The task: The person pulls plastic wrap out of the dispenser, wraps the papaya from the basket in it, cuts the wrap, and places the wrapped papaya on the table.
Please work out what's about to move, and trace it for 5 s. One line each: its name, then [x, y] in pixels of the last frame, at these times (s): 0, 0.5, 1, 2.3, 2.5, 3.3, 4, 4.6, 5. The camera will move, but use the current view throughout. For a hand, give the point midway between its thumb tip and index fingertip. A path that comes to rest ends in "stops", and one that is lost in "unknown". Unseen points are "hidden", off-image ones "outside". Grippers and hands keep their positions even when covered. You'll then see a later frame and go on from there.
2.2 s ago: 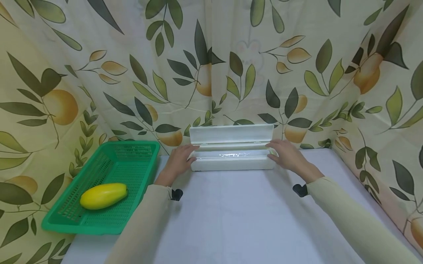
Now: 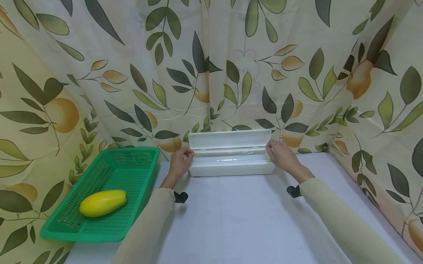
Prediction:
clear plastic wrap sheet: [231, 155] [231, 155] [231, 155] [232, 151] [232, 149] [232, 146] [232, 141] [233, 138] [233, 137]
left hand: [201, 153] [201, 154] [202, 152] [197, 143] [197, 141] [195, 133] [192, 126] [188, 119] [187, 116]
right hand: [274, 149] [272, 153] [273, 149] [279, 138] [280, 136] [283, 127] [287, 116] [292, 108] [294, 106]

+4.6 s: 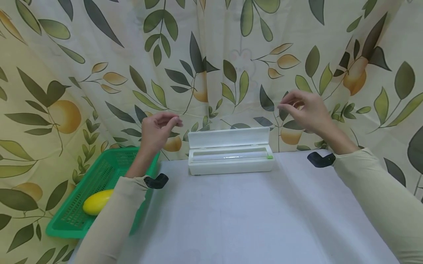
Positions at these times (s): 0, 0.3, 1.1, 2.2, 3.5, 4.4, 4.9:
clear plastic wrap sheet: [230, 136] [230, 135] [232, 132] [233, 140] [228, 164] [237, 204] [244, 214]
left hand: [187, 118] [185, 115] [181, 109] [171, 136] [171, 168] [185, 238] [212, 244]
right hand: [288, 105] [290, 103] [298, 96] [313, 114] [298, 168] [323, 235] [318, 247]

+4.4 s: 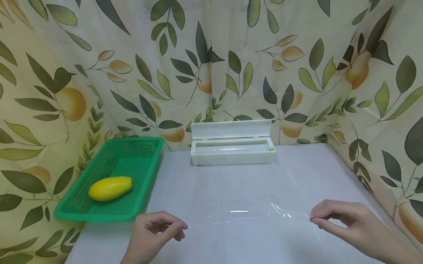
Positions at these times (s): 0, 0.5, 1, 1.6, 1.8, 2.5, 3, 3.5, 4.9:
clear plastic wrap sheet: [241, 191] [246, 202] [242, 205] [238, 202] stops
left hand: [191, 222] [215, 230] [211, 245] [209, 247] [208, 248] [207, 249] [206, 248] [193, 225] [131, 182]
right hand: [321, 221] [317, 232] [299, 240] [288, 245] [288, 245] [289, 243] [287, 243] stops

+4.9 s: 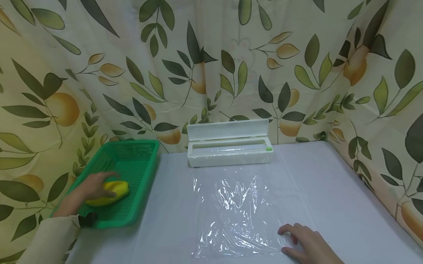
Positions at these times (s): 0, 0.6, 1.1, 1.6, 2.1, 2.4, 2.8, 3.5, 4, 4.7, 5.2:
yellow papaya: [108, 194] [108, 191] [108, 190] [107, 189] [109, 176] [109, 160] [140, 152] [210, 169] [228, 186] [236, 192] [236, 191]
left hand: [127, 186] [121, 187] [124, 184] [123, 182] [120, 168] [117, 153] [147, 147] [221, 168] [241, 188] [250, 195] [249, 192]

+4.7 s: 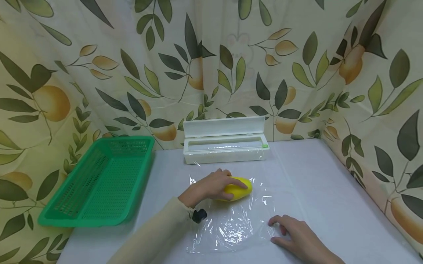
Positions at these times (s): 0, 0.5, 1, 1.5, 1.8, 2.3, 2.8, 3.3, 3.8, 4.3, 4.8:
clear plastic wrap sheet: [231, 206] [231, 206] [231, 206] [231, 206] [231, 206] [231, 204] [231, 202] [230, 186] [229, 182] stops
left hand: [246, 192] [245, 189] [232, 183] [208, 223] [201, 241] [197, 245] [195, 227] [194, 186] [195, 176] [198, 167] [201, 168]
right hand: [276, 233] [278, 238] [278, 234] [282, 241] [285, 244] [286, 243] [289, 224] [280, 191] [278, 180] [272, 171] [267, 171]

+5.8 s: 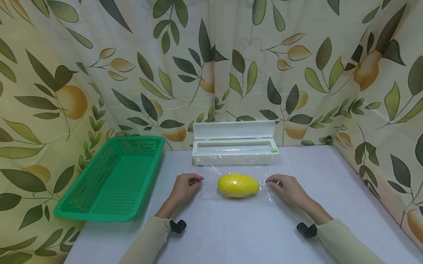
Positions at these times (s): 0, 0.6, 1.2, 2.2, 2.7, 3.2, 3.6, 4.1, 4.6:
yellow papaya: [239, 186] [239, 186] [239, 186] [237, 178] [238, 175] [238, 173] [238, 170] stops
clear plastic wrap sheet: [237, 183] [237, 182] [238, 182] [237, 175] [237, 172] [237, 170] [237, 168] stops
left hand: [210, 182] [210, 177] [239, 184] [238, 172] [238, 171] [241, 173] [239, 170] [239, 167] [239, 166]
right hand: [274, 183] [275, 178] [254, 184] [253, 172] [252, 175] [252, 172] [250, 169] [251, 165] [251, 164]

